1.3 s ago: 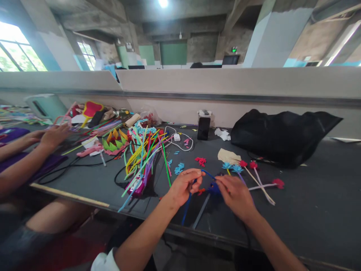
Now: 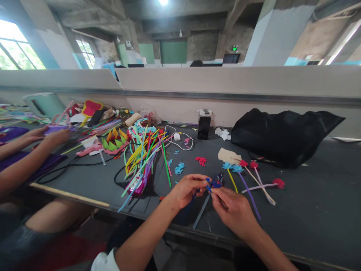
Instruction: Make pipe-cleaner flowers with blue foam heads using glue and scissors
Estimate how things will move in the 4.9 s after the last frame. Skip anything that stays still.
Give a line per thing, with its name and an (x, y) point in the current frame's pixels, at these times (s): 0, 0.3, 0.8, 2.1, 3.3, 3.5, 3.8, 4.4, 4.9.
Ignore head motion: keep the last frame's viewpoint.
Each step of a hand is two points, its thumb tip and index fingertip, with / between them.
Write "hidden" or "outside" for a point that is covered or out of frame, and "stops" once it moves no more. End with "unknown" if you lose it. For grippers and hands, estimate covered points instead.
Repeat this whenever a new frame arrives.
dark blue pipe-cleaner craft piece: (212, 185) (214, 189) (218, 190) (213, 189) (218, 191) (218, 190) (220, 189) (215, 189) (212, 187)
left hand: (210, 184)/(211, 181) (214, 187)/(213, 187) (218, 188)/(217, 191) (213, 188)/(212, 196) (211, 187)/(209, 193) (211, 189)/(209, 192) (212, 188)/(210, 191) (206, 189)/(210, 192) (205, 184)/(208, 189)
right hand: (215, 195)/(210, 196) (220, 191)/(215, 191) (224, 187)/(220, 186) (219, 190)/(212, 186) (223, 193)/(218, 188) (225, 195)/(220, 189) (228, 187)/(222, 184) (220, 190)/(216, 191) (211, 196)/(210, 203)

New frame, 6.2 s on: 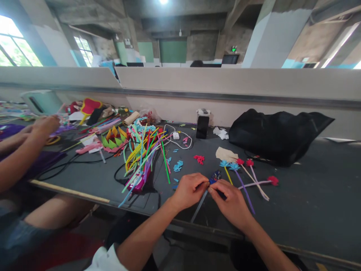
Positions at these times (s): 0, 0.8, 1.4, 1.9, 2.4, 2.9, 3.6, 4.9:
left hand: (207, 184)/(210, 188) (202, 184)/(207, 186) (211, 190)/(212, 195) (204, 182)/(210, 183) (203, 184)/(207, 187) (207, 195)/(210, 199) (206, 186)/(209, 189) (207, 184)/(211, 180)
right hand: (211, 188)/(211, 195) (212, 189)/(210, 191) (215, 183)/(214, 186) (212, 186)/(210, 190) (211, 190)/(208, 191) (216, 188)/(214, 189) (211, 189)/(210, 193) (220, 178)/(220, 180)

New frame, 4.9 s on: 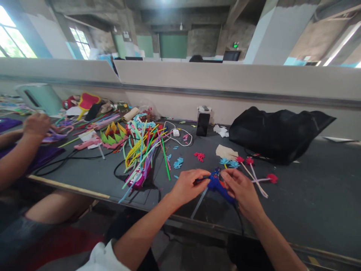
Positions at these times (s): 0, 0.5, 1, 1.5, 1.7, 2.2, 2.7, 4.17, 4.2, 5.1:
left hand: (208, 181)/(211, 177) (210, 185)/(218, 181) (211, 185)/(211, 185) (209, 186)/(208, 189) (209, 185)/(210, 185) (209, 188)/(213, 189) (211, 188)/(205, 189) (212, 190)/(213, 187) (211, 190)/(214, 186) (210, 182)/(208, 184)
right hand: (221, 175)/(220, 177) (214, 182)/(218, 190) (214, 184)/(213, 187) (213, 187)/(212, 190) (214, 183)/(214, 186) (216, 185)/(217, 192) (215, 189)/(212, 192) (218, 186)/(217, 189) stops

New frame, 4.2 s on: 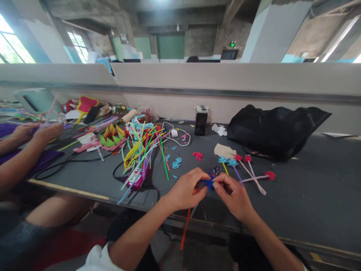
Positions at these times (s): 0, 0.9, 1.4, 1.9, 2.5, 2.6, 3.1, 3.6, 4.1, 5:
left hand: (208, 188)/(211, 185) (206, 180)/(205, 182) (209, 184)/(211, 185) (208, 186)/(214, 184) (210, 187)/(206, 192) (209, 181)/(207, 182) (209, 184)/(214, 183) (211, 188)/(214, 179) (212, 187)/(208, 192) (214, 186)/(212, 191)
right hand: (214, 184)/(213, 187) (214, 186)/(212, 188) (217, 186)/(215, 188) (216, 184)/(216, 188) (215, 191)/(212, 193) (217, 185)/(216, 189) (219, 186)/(218, 190) (219, 184)/(219, 187) (216, 191)/(214, 193) (219, 189)/(217, 190)

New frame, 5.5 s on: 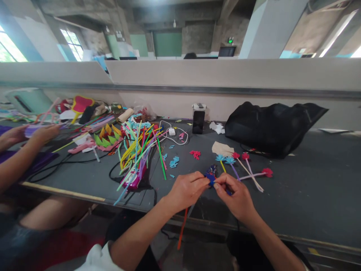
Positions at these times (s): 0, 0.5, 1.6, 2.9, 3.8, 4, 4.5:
left hand: (207, 186)/(212, 184) (208, 187)/(207, 192) (210, 187)/(209, 188) (210, 188)/(212, 190) (205, 175)/(205, 177) (203, 172)/(202, 175) (203, 181)/(206, 180)
right hand: (216, 184)/(216, 187) (215, 191)/(213, 194) (218, 188)/(216, 192) (219, 188)/(218, 191) (209, 183)/(203, 178) (211, 182)/(205, 174) (210, 179)/(207, 177)

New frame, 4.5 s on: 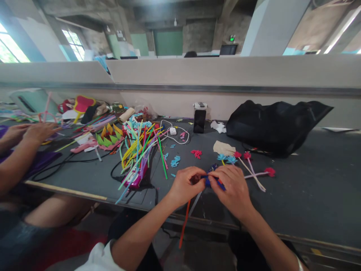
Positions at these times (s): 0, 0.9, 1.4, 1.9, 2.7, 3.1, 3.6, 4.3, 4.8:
left hand: (204, 180)/(207, 179) (200, 192)/(206, 195) (199, 195)/(204, 200) (199, 199)/(203, 202) (200, 200)/(202, 203) (198, 201)/(202, 204) (199, 201)/(203, 204) (205, 189)/(203, 193) (206, 185)/(205, 189)
right hand: (211, 178)/(208, 177) (209, 193)/(209, 197) (206, 198)/(209, 203) (206, 202)/(210, 205) (207, 204)/(208, 207) (207, 206)/(209, 210) (205, 207)/(211, 208) (213, 193)/(211, 197) (215, 185)/(212, 183)

